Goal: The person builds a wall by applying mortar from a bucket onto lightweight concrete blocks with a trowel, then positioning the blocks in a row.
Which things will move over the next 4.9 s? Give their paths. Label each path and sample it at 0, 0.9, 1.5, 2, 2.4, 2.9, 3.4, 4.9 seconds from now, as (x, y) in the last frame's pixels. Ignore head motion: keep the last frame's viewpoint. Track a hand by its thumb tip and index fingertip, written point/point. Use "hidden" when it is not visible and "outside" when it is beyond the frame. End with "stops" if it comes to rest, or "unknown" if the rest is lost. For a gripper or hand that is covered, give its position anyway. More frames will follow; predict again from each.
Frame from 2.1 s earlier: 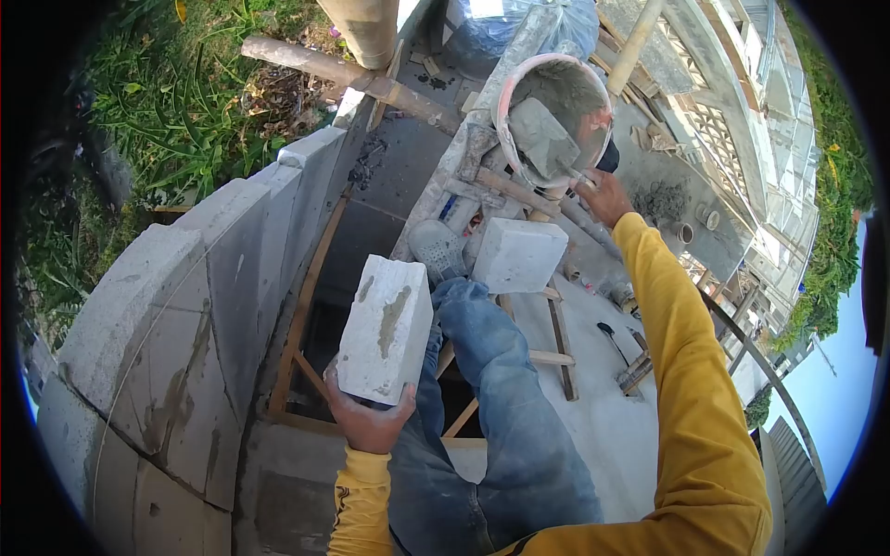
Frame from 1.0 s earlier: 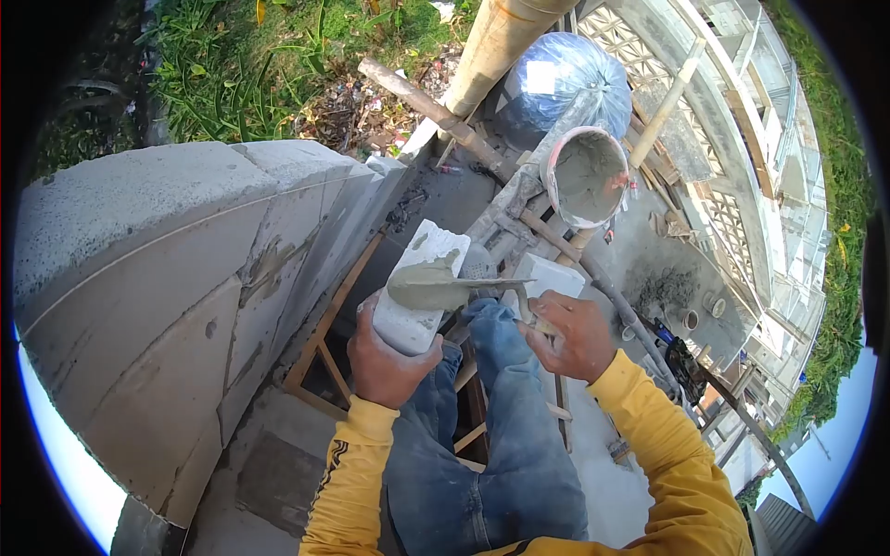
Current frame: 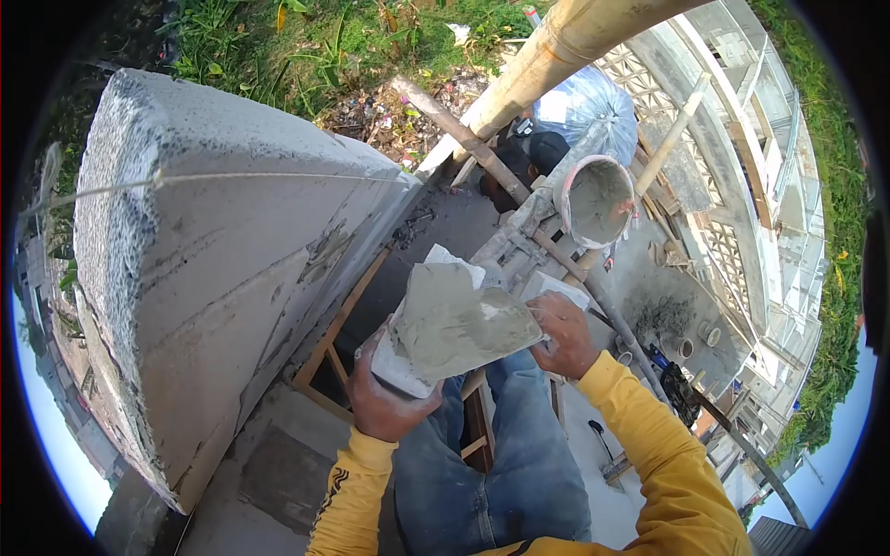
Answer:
white lightweight concrete block: (424, 322) (414, 344) (387, 330) (368, 401) (373, 399) (423, 362) (443, 349) (473, 383)
metal trowel with wooden handle: (480, 327) (449, 323) (450, 395) (477, 330) (574, 350) (613, 208) (592, 212) (554, 299)
left hand: (437, 385)/(385, 330) (416, 401)/(378, 347) (403, 392)/(345, 346) (376, 465)/(336, 429) (353, 467)/(334, 426) (359, 418)/(360, 368) (373, 387)/(375, 327) (369, 413)/(393, 336)
right hand: (527, 336)/(523, 316) (523, 346)/(519, 322) (502, 398)/(501, 380) (467, 418)/(476, 383) (556, 424)/(557, 397) (617, 230)/(618, 233) (595, 227)/(605, 235) (563, 360)/(568, 331)

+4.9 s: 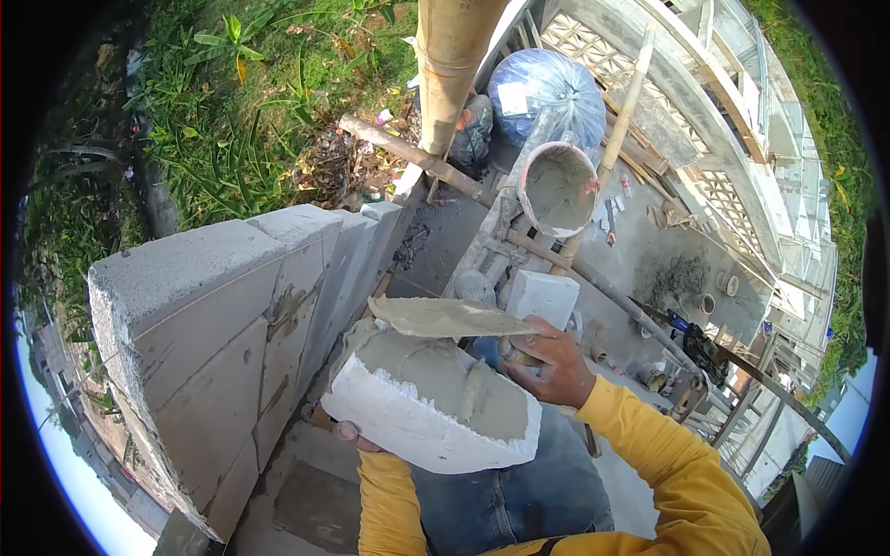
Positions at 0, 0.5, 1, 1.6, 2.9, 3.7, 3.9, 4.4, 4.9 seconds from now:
white lightweight concrete block: (431, 400) (413, 394) (412, 406) (412, 460) hidden outside outside outside outside
metal trowel with wooden handle: (462, 321) (539, 382) (567, 221) (548, 213) stops
left hand: (345, 437)/(351, 370) (339, 426)/(348, 364) (337, 452)/(346, 387) (359, 524)/(352, 468) outside outside/(213, 541) outside/(205, 539) (211, 532)/(206, 523) (216, 521)/(211, 512)
right hand: (509, 368)/(506, 340) (560, 389)/(558, 371) (565, 238)/(560, 243) (499, 530)/(490, 459) unknown

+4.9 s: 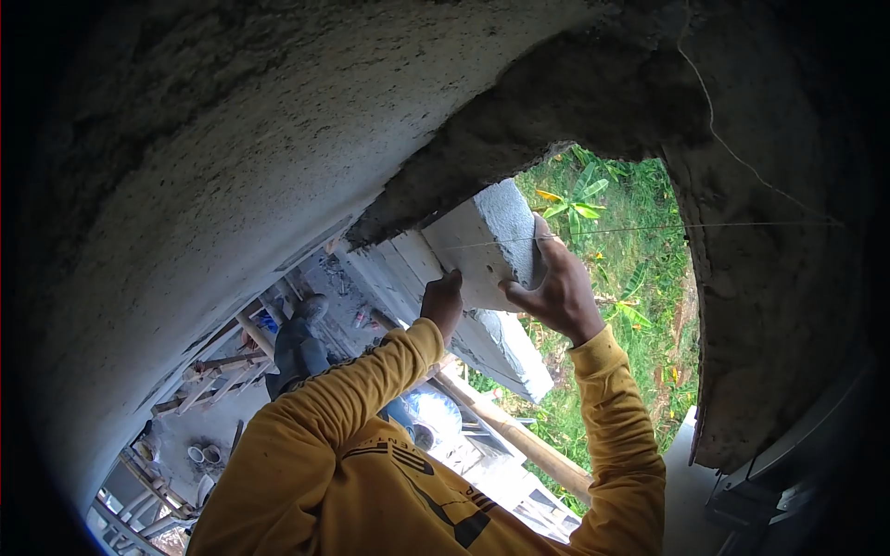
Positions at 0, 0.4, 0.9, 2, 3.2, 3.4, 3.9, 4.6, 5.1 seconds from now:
left hand: (451, 281)/(458, 287) (452, 278)/(458, 293) (455, 269)/(461, 288) (452, 272)/(458, 274) (458, 270)/(458, 270) (458, 270)/(457, 274) (459, 272)/(453, 271) (450, 279)/(444, 280) (420, 215)/(412, 212)
right hand: (509, 284)/(536, 217) (509, 287)/(539, 218) (510, 288)/(544, 221) (510, 291)/(548, 223) (508, 293)/(546, 221) (512, 294)/(548, 225) (511, 293)/(548, 224) (516, 294)/(550, 224) (577, 279)/(605, 257)

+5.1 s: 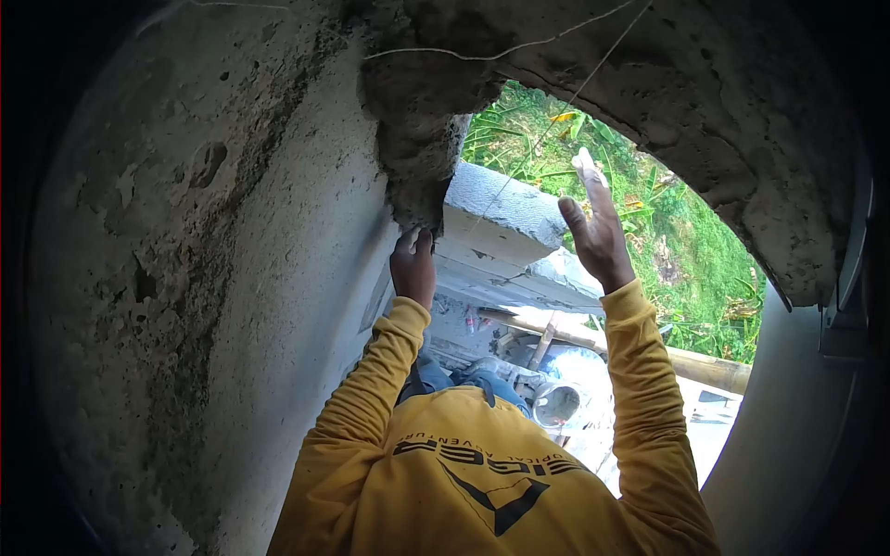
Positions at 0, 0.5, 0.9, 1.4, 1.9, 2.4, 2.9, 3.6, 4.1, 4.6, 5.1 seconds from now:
white lightweight concrete block: (501, 218) (508, 215) (520, 216) (512, 218) (500, 219) (497, 217) (496, 218) (492, 217) stops
left hand: (424, 230)/(421, 229) (461, 205)/(443, 210) (460, 204)/(442, 211) (460, 204)/(442, 211) (461, 203)/(443, 211) (460, 201)/(444, 209) (458, 201)/(444, 209) (459, 202)/(445, 210) (460, 202)/(446, 209) (455, 202)/(444, 210) (448, 200)/(445, 206)
right hand: (561, 204)/(585, 164) (635, 250)/(608, 237) (588, 210)/(551, 193) (574, 202)/(555, 193) (518, 269)/(547, 230) (518, 260)/(544, 229) (520, 259)/(540, 228) (520, 261)/(543, 229) (521, 261)/(546, 226) (615, 231)/(609, 236) (588, 233)/(591, 226)

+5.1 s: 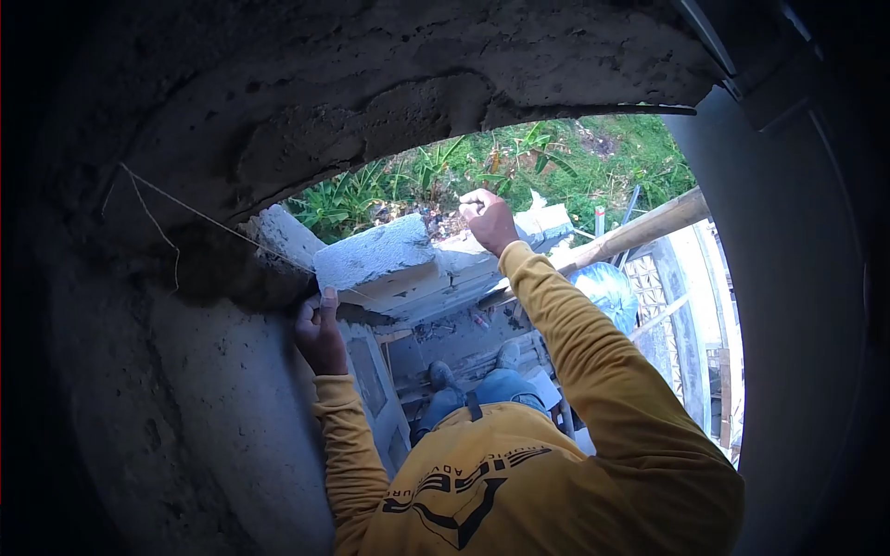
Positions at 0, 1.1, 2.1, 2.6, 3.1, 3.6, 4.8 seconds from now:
metal trowel with wooden handle: hidden (583, 327) (579, 334) (588, 335) (587, 330) (587, 335) (575, 257)
left hand: (326, 292)/(332, 294) (398, 357)/(396, 364) (479, 378)/(471, 390) (490, 372)/(481, 383) (489, 376)/(481, 386) (488, 375)/(480, 384) (472, 386)/(460, 392)
right hand: (463, 208)/(464, 199) (560, 399)/(563, 399) (578, 339)/(580, 347) (584, 350)/(583, 351) (589, 335)/(591, 337) (588, 350)/(594, 353) (588, 301)/(592, 285)

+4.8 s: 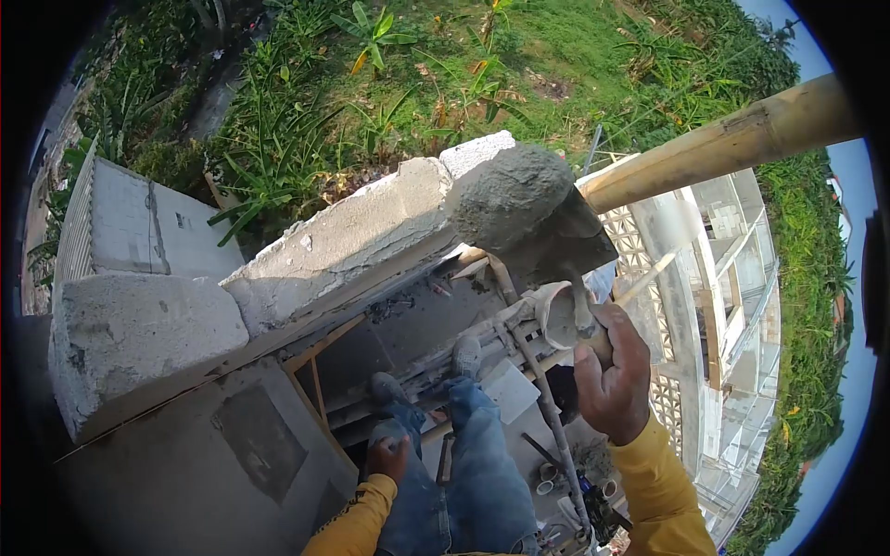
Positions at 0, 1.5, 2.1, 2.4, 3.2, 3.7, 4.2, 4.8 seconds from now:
metal trowel with wooden handle: (545, 239) (518, 223) (528, 259) (494, 222) (600, 351) (582, 317) (559, 328) (565, 320)
left hand: (406, 437)/(393, 441) (395, 440)/(388, 451) (395, 439)/(388, 452) (393, 440)/(387, 451) (404, 433)/(397, 448) (412, 418)/(406, 437) (423, 413)/(416, 430) (425, 414)/(410, 423)
right hand: (582, 352)/(591, 314) (536, 315)/(542, 276) (498, 345)/(530, 326) (475, 301)/(503, 284) (589, 388)/(600, 384) (585, 334)/(585, 337) (555, 341)/(560, 343) (558, 351)/(556, 353)

